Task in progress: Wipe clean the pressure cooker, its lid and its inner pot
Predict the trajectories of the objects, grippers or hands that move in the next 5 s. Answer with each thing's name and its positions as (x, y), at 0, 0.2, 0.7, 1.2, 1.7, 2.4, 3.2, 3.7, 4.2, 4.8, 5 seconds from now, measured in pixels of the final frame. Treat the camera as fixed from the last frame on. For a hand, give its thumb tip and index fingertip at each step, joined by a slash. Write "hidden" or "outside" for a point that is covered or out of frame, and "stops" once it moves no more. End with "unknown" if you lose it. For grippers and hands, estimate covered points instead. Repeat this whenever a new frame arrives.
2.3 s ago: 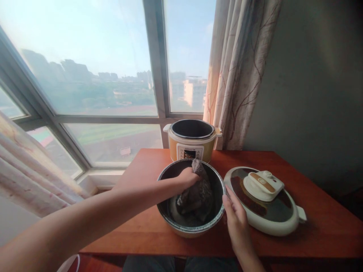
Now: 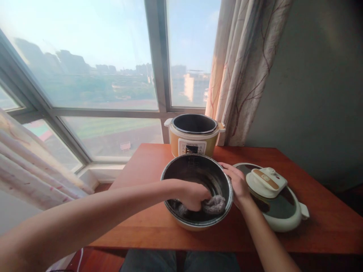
gold inner pot with black lining: (197, 192) (194, 193) (195, 195) (189, 194) (190, 194) (187, 194) (189, 195) (191, 195) (191, 195) (191, 190) (194, 191)
grey fluffy cloth: (211, 206) (206, 211) (210, 197) (199, 189) (202, 209) (207, 200) (208, 203) (208, 205) (209, 208) (208, 182) (214, 197)
left hand: (195, 208)/(202, 213) (188, 209)/(195, 214) (208, 202)/(210, 199) (202, 178)/(203, 175) (185, 211)/(192, 215) (193, 209)/(198, 206) (191, 211)/(195, 211) unknown
right hand: (222, 169)/(218, 165) (216, 167)/(212, 162) (233, 193)/(230, 186) (222, 199)/(221, 188) (222, 190)/(222, 180) (221, 183)/(217, 175) (223, 180)/(222, 171) (224, 172)/(220, 167) (226, 203)/(226, 189) (225, 188)/(224, 176) (228, 184)/(226, 175)

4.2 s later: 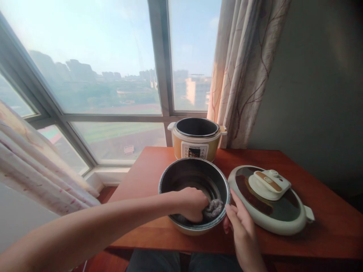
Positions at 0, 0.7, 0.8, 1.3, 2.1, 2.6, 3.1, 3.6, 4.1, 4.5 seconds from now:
gold inner pot with black lining: (194, 196) (194, 191) (197, 192) (200, 198) stops
grey fluffy cloth: (212, 209) (211, 184) (216, 198) (202, 216) (205, 193) (206, 193) (207, 193) (207, 193) stops
left hand: (199, 217)/(201, 213) (210, 194)/(212, 190) (202, 206)/(207, 205) (186, 214)/(192, 218) (207, 182)/(208, 180) unknown
right hand: (228, 204)/(228, 190) (227, 189)/(226, 178) (230, 186)/(228, 177) (233, 181)/(230, 174) (234, 194)/(232, 184) (235, 187)/(233, 179) (232, 184)/(230, 175) stops

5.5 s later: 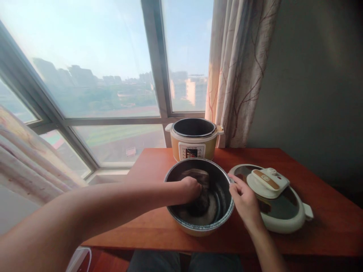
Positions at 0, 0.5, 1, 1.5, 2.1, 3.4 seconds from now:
gold inner pot with black lining: (199, 196) (199, 198) (198, 194) (198, 193) (199, 193) (190, 190)
grey fluffy cloth: (198, 192) (198, 209) (209, 195) (207, 196) hidden (213, 172)
left hand: (194, 196)/(196, 195) (202, 208)/(203, 212) (211, 197)/(213, 186) (203, 208)/(198, 213) unknown

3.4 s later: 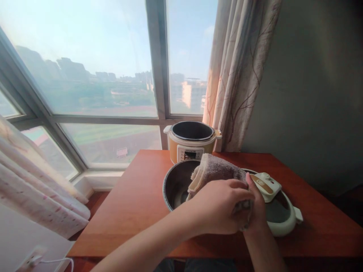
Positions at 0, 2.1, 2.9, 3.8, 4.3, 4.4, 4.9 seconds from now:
gold inner pot with black lining: (192, 195) hidden (171, 191) (173, 191) (172, 183) stops
grey fluffy cloth: (216, 177) (179, 187) (169, 157) (175, 165) (176, 192) (177, 193) (170, 169)

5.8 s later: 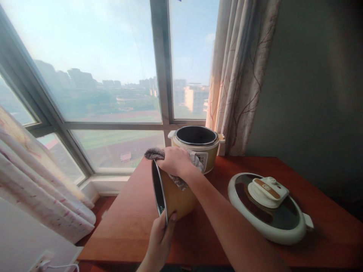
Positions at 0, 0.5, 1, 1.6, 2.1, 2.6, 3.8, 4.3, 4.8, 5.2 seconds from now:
gold inner pot with black lining: (176, 190) (176, 190) (176, 191) (177, 189) (175, 185) (174, 182) (171, 180) (172, 181) (172, 178) (173, 184)
grey fluffy cloth: (176, 165) (175, 165) (175, 165) (175, 165) (180, 198) (180, 193) (174, 166) (180, 160) (179, 189) (186, 185)
right hand: (158, 159)/(163, 157) (157, 159)/(162, 158) (156, 159)/(161, 158) (160, 174)/(161, 155) (176, 227)/(172, 199) (175, 221)/(171, 192) (159, 167)/(160, 150) (167, 153)/(167, 150) (172, 213)/(171, 187) (180, 206)/(178, 181)

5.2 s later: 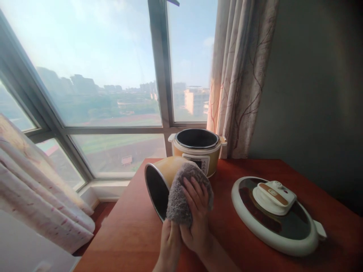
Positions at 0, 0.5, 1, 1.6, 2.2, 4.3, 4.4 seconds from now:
gold inner pot with black lining: (174, 190) (183, 202) (182, 200) (179, 193) (176, 202) hidden hidden
grey fluffy cloth: (188, 191) (185, 173) (181, 172) (181, 205) (176, 172) (171, 173) (170, 170)
left hand: (177, 214)/(185, 212) (177, 233)/(182, 221) (174, 234)/(178, 231) (163, 217)/(166, 212) (163, 224)/(173, 235) unknown
right hand: (182, 214)/(179, 188) (165, 163)/(171, 163) (164, 173)/(162, 162) (175, 238)/(169, 206) (155, 166)/(162, 163) (152, 170)/(155, 163) (151, 164)/(155, 162)

